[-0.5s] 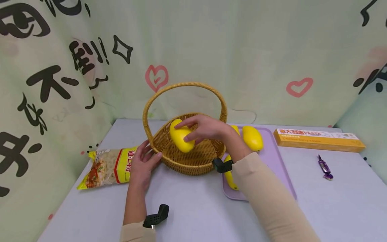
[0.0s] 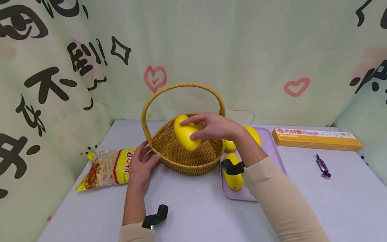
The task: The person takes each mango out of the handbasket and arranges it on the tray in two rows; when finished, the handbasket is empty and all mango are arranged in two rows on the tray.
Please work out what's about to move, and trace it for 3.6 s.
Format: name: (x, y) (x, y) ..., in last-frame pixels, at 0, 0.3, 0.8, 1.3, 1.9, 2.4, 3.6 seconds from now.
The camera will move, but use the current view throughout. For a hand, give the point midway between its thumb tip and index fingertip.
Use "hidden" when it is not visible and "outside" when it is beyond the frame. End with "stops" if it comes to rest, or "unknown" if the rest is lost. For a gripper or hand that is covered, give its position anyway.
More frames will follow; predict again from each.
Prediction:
yellow mango: (187, 133) (193, 131) (206, 131) (219, 134) (237, 142) (253, 150) (259, 173)
right hand: (191, 132) (197, 131) (210, 132) (224, 133) (243, 143) (257, 150) (263, 169)

